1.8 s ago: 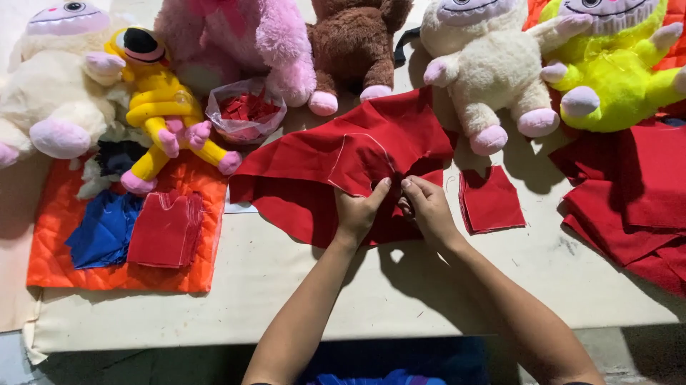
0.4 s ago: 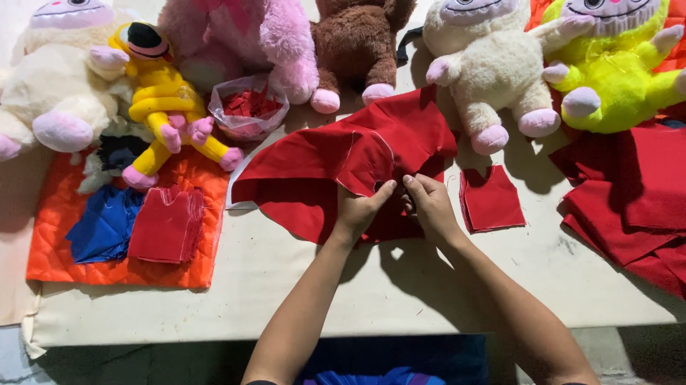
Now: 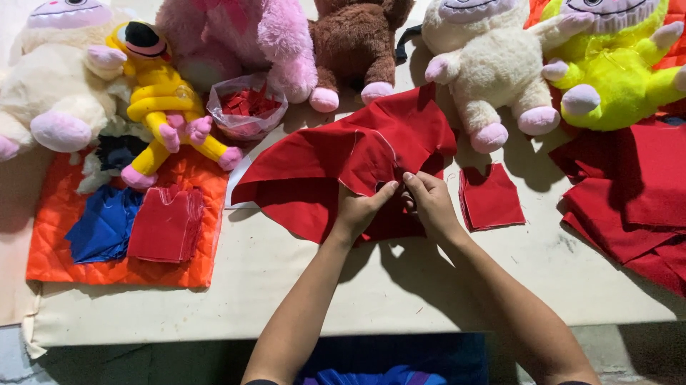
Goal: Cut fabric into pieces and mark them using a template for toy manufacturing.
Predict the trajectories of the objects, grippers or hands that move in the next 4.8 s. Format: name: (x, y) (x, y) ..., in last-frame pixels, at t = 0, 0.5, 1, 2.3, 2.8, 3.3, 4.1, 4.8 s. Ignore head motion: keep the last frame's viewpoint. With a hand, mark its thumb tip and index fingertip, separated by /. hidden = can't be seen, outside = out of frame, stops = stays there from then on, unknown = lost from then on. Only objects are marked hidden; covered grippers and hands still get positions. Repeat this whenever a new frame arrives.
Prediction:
small dark thread snips: (401, 173) (402, 170) (400, 170) (425, 165) (395, 168) (394, 163) (390, 159) (389, 158)
left hand: (397, 183)/(383, 162) (404, 188)/(388, 171) (410, 188)/(391, 174) (380, 184)/(366, 166) (387, 187)/(375, 168) (394, 188)/(383, 172) (398, 189)/(387, 174) (390, 188)/(376, 173)
right hand: (402, 170)/(407, 194) (407, 170)/(410, 192) (406, 171)/(408, 191) (432, 159)/(433, 191) (399, 153)/(407, 189) (395, 148)/(396, 175) stops

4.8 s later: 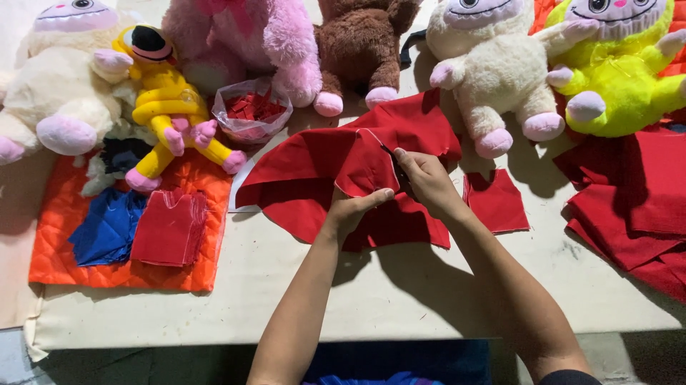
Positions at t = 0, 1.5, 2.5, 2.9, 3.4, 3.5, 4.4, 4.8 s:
large red fabric with chalk outline: (354, 171) (357, 172) (354, 175) (357, 175) (357, 174) (357, 174) (369, 171) (337, 150)
small dark thread snips: (393, 159) (397, 156) (393, 164) (390, 163) (392, 163) (391, 162) (426, 154) (431, 144)
left hand: (395, 189)/(381, 173) (410, 208)/(399, 179) (420, 215)/(411, 203) (425, 218)/(418, 208) (425, 214)/(419, 207) (424, 213)/(420, 207) (333, 159)/(356, 159) (314, 177)/(317, 167)
right hand: (402, 147)/(404, 176) (401, 141)/(405, 169) (394, 157)/(399, 180) (396, 157)/(405, 182) (396, 158)/(405, 182) (395, 159)/(405, 182) (429, 173)/(432, 171) (424, 162)/(429, 162)

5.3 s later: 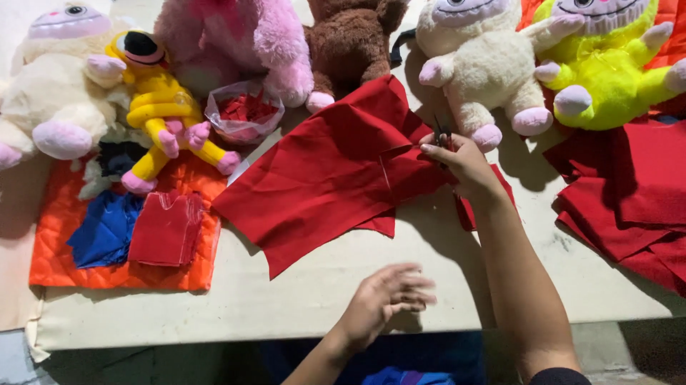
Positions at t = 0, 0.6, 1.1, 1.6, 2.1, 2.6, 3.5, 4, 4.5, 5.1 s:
small dark thread snips: (442, 136) (446, 136) (411, 158) (400, 167) (389, 176) (386, 178) (383, 171) stops
left hand: (395, 276)/(411, 262) (384, 160)/(386, 152) (368, 143)/(348, 138) (342, 129)/(327, 130) (364, 138)/(359, 136) (363, 159)/(364, 145) (361, 156)/(361, 139) stops
right hand: (421, 149)/(423, 146) (422, 147)/(427, 137) (393, 157)/(395, 161) (404, 147)/(405, 166) (393, 172)/(397, 194) (389, 175)/(391, 194) (390, 170)/(394, 192) stops

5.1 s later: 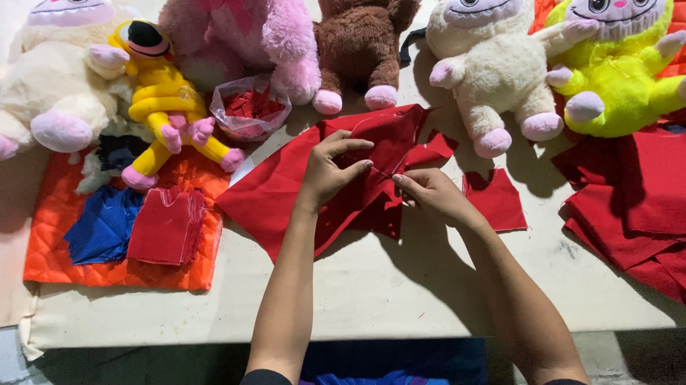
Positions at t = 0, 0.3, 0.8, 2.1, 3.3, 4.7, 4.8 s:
small dark thread snips: (390, 178) (390, 177) (409, 161) (426, 183) (401, 175) (404, 170) (405, 170)
left hand: (370, 164)/(372, 144) (370, 165)/(372, 144) (372, 165)/(374, 143) (385, 167)/(390, 153) (396, 189)/(389, 149) (394, 179)/(383, 140) (394, 179)/(383, 141)
right hand: (396, 177)/(398, 198) (397, 177)/(402, 198) (400, 162)/(399, 170) (430, 169)/(438, 202) (407, 172)/(413, 197) (410, 167)/(411, 192) (411, 167)/(413, 193)

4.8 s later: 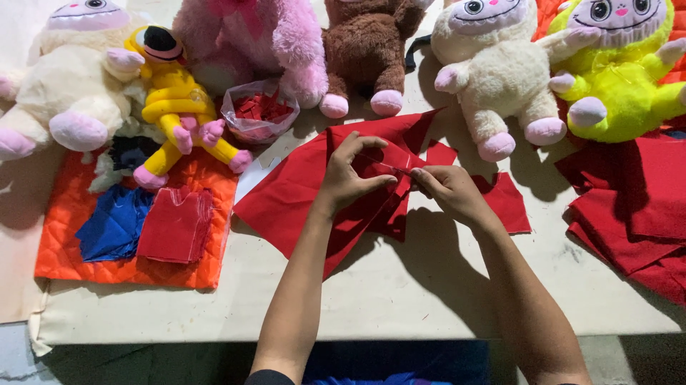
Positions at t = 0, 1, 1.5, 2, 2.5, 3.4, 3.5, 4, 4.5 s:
small dark thread snips: (408, 172) (402, 173) (439, 173) (400, 175) (402, 175) (401, 172) stops
right hand: (414, 169)/(417, 195) (411, 172)/(411, 192) (448, 166)/(445, 185) (408, 173)/(412, 194) (410, 173)/(408, 188) (408, 173)/(407, 189) stops

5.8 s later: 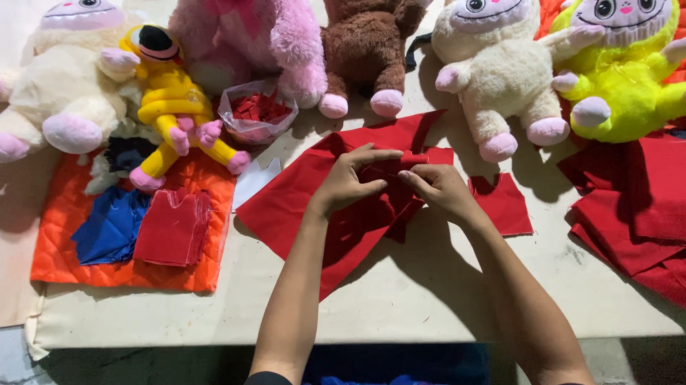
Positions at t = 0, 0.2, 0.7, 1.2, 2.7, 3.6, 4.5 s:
small dark thread snips: (398, 175) (396, 177) (393, 176) (392, 179) (390, 179) (463, 136) (414, 166)
left hand: (384, 186)/(397, 154) (388, 189)/(402, 157) (381, 184)/(402, 158) (386, 191)/(403, 157) (383, 190)/(401, 144) (383, 183)/(390, 133) (391, 182)/(398, 153)
right hand: (404, 175)/(410, 192) (402, 176)/(409, 194) (400, 175)/(409, 192) (400, 177)/(410, 194) (396, 176)/(394, 186) (430, 150)/(438, 143) (405, 176)/(399, 155)

